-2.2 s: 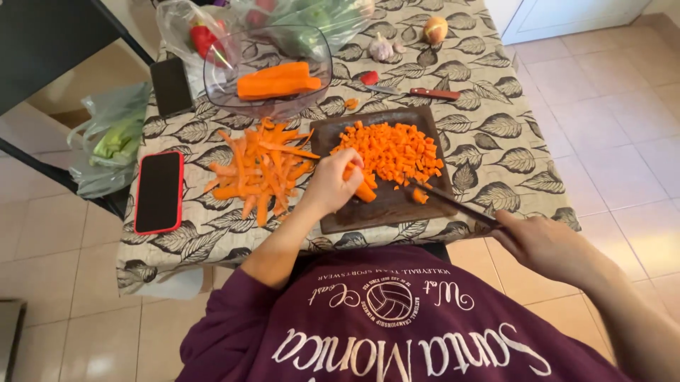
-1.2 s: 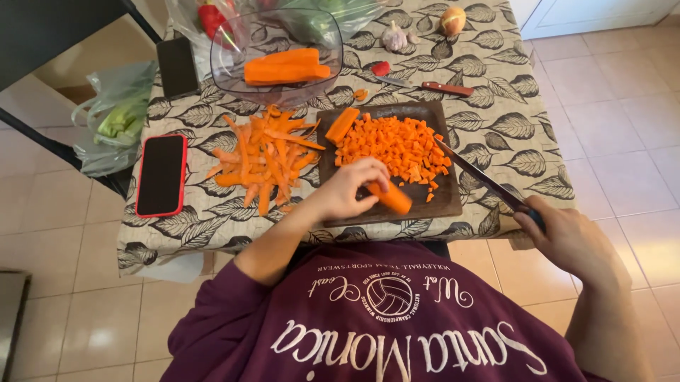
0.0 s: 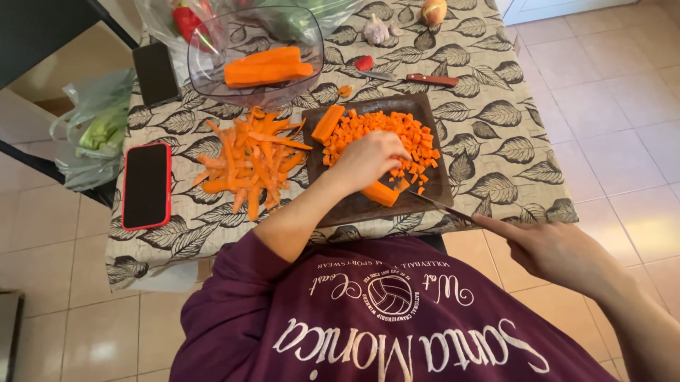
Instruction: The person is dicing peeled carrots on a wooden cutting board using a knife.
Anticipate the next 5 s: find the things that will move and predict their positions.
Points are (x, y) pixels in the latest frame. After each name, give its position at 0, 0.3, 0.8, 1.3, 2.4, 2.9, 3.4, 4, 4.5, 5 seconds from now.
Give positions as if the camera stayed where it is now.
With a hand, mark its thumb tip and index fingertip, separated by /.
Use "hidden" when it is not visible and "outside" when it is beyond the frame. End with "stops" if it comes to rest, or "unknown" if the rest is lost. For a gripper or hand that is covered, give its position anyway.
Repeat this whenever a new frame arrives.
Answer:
large knife with blue handle: (467, 219) (459, 210) (454, 201) (465, 216) (427, 197) (433, 203) (433, 205) (434, 205) (427, 201) (428, 201)
left hand: (400, 162)/(405, 162) (394, 187)/(390, 182) (400, 186)/(388, 176) (415, 153)/(398, 163) (372, 201)/(376, 185) (371, 202)/(379, 182) (370, 202)/(377, 184) (374, 201)/(383, 185) (378, 199)/(392, 182) (376, 202)/(393, 183)
right hand: (516, 249)/(481, 213) (503, 236)/(466, 201) (497, 222)/(463, 197) (512, 236)/(479, 213) (464, 217)/(421, 189) (454, 225)/(417, 192) (461, 230)/(422, 199) (472, 231)/(436, 195) (473, 224)/(427, 192) (467, 225)/(428, 191)

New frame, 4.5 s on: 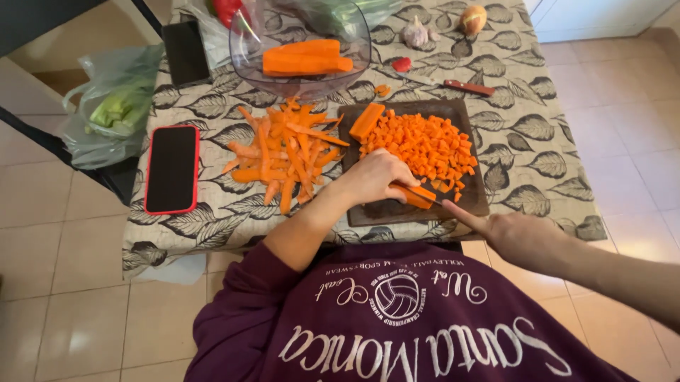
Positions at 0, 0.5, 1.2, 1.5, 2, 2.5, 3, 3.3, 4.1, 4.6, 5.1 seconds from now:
large knife with blue handle: (448, 207) (450, 206) (446, 213) (452, 212) (474, 227) (457, 213) (454, 206) (451, 210) (445, 207) (453, 215) (448, 204)
peeled carrot piece: (415, 195) (413, 195) (415, 192) (416, 194) (397, 187) stops
left hand: (401, 201)/(416, 185) (397, 203)/(417, 186) (402, 201)/(410, 186) (406, 205)/(412, 186) (397, 198)/(391, 183) stops
right hand: (494, 233)/(449, 197) (487, 234)/(451, 197) (486, 230)/(444, 203) (476, 229)/(442, 200) (490, 260)/(476, 217) (478, 249)/(459, 210) (477, 243)/(455, 203) (475, 247)/(451, 206) (463, 234)/(441, 199) (471, 249)/(449, 210) (469, 240)/(447, 198)

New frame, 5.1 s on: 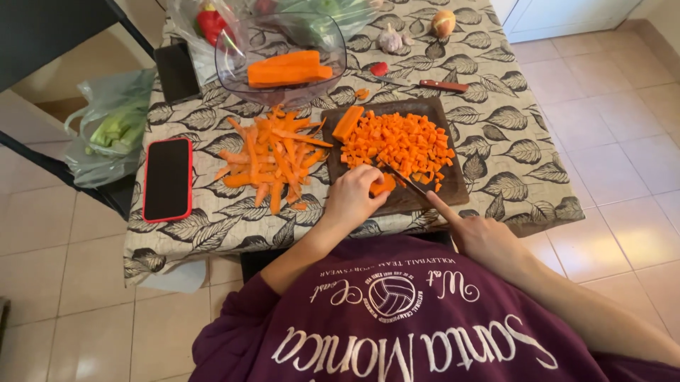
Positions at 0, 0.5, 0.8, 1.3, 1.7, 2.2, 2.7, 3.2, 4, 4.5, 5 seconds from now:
large knife with blue handle: (433, 199) (433, 201) (432, 198) (426, 202) (431, 206) (428, 205) (432, 210) (431, 211) (429, 214) (472, 204) (484, 196)
left hand: (385, 194)/(378, 185) (389, 188)/(384, 179) (387, 193)/(382, 180) (385, 192)/(383, 180) (386, 190)/(379, 183) (384, 190)/(377, 182) (383, 196)/(375, 185) (382, 194)/(376, 188) (383, 194)/(379, 190) (379, 187)/(375, 185) (394, 185)/(394, 170)
right hand: (456, 233)/(432, 193) (454, 230)/(428, 194) (451, 232)/(428, 194) (443, 219)/(417, 186) (455, 238)/(430, 202) (441, 227)/(418, 193) (461, 244)/(435, 207) (436, 221)/(417, 191) (453, 238)/(423, 206) (469, 216)/(451, 183) (504, 218)/(499, 199)

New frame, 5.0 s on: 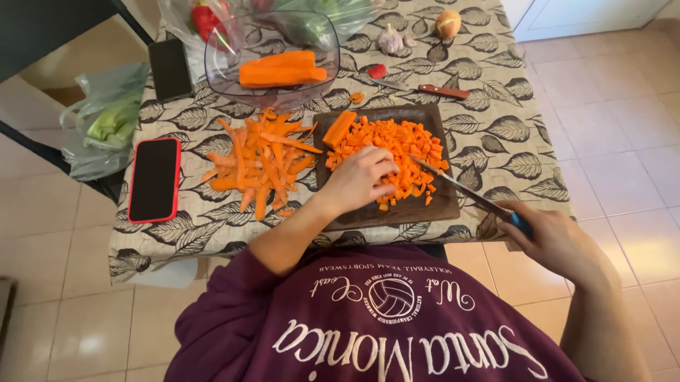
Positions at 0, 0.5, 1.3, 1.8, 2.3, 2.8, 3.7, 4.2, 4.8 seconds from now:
large knife with blue handle: (487, 204) (497, 213) (464, 216) (484, 213) (479, 213) (465, 212) (437, 210) (442, 217) (470, 207)
left hand: (394, 187)/(395, 172) (396, 172)/(402, 162) (388, 156)/(391, 149) (386, 155)/(390, 154) (389, 164)/(394, 152) (371, 202)/(370, 196) (365, 200)/(368, 197) (378, 174)/(381, 171) (337, 131)/(334, 122)
right hand: (505, 227)/(502, 207) (523, 235)/(515, 212) (488, 233)/(481, 213) (506, 228)/(499, 206) (497, 231)/(488, 208) (485, 232)/(484, 216) (465, 235)/(435, 207) (462, 240)/(444, 213) (482, 220)/(475, 194)

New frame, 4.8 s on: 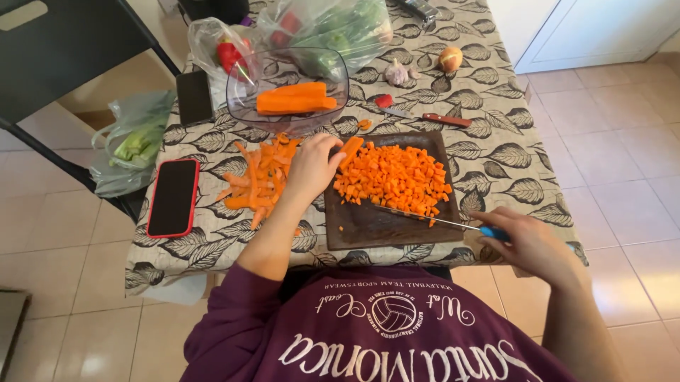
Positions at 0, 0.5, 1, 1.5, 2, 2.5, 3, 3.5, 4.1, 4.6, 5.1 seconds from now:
large knife with blue handle: (467, 227) (482, 223) (524, 214) (543, 182) (503, 205) (471, 207) (524, 205) (453, 150) (359, 107) (357, 73) (440, 170)
dark wooden cutting board: (392, 190) (392, 190) (392, 190) (392, 190) (392, 190) (392, 190) (410, 206) (319, 155) (232, 145) stops
peeled carrot piece: (350, 151) (349, 149) (343, 144) (486, 214) (481, 206) stops
pile of diced carrots: (394, 178) (394, 178) (394, 178) (394, 178) (394, 178) (394, 178) (410, 194) (305, 138) (221, 124) stops
left hand: (340, 155)/(338, 147) (356, 153)/(339, 142) (339, 138)/(340, 130) (492, 203)/(492, 199) (390, 243)/(393, 210) (321, 240)/(322, 215) (362, 246)/(367, 212) (250, 217)/(254, 171) (182, 197)/(186, 161) (183, 194)/(193, 163) (169, 190)/(180, 165)
right hand: (480, 239)/(473, 215) (505, 242)/(496, 209) (538, 236)/(548, 201) (546, 208)/(571, 186) (512, 223)/(502, 235) (482, 226)/(468, 232) (531, 221)/(519, 236) (474, 170)/(467, 150) (373, 107)/(359, 98) (370, 74)/(361, 62) (448, 172)/(447, 163)

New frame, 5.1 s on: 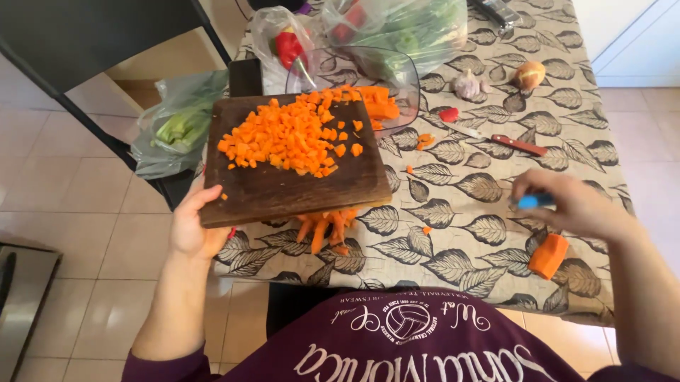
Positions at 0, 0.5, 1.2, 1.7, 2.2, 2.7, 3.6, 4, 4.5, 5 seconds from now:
large knife with blue handle: (510, 207) (465, 234) stops
dark wooden cutting board: (294, 157) (284, 156) (276, 151) (277, 157) (266, 156) (267, 161) (276, 163) (280, 162) (324, 143) (329, 141)
pile of diced carrots: (287, 134) (274, 133) (266, 128) (267, 134) (252, 132) (252, 135) (262, 139) (265, 137) (312, 122) (314, 122)
left hand: (214, 193)/(228, 165) (201, 182)/(205, 165) (198, 184)/(205, 167) (201, 186)/(207, 167) (181, 198)/(198, 161) (180, 198)/(186, 172) (191, 201)/(198, 171) (193, 201)/(200, 170) (245, 176)/(251, 148) (258, 171)/(263, 148)
right hand: (520, 211)/(520, 201) (436, 233)/(433, 219) (410, 169)/(402, 155) (400, 176)/(394, 168) (393, 82)/(395, 83) (399, 169)/(401, 171) (382, 158)/(369, 148) (397, 149)/(398, 146) (356, 168)/(342, 76) (353, 117)/(344, 75)

